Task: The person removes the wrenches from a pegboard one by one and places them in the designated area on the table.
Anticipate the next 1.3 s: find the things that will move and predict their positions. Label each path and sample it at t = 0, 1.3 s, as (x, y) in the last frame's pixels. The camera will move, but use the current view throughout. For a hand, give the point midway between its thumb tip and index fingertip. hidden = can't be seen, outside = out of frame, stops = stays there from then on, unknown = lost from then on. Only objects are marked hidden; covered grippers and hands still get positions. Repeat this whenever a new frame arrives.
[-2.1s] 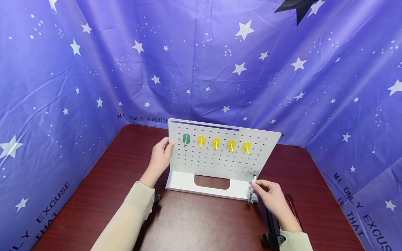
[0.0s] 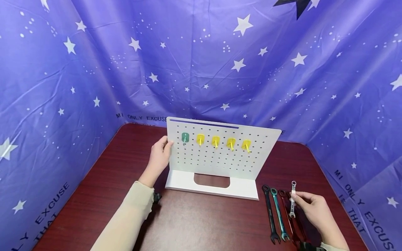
small silver wrench: (293, 199) (304, 213)
right hand: (296, 195) (306, 210)

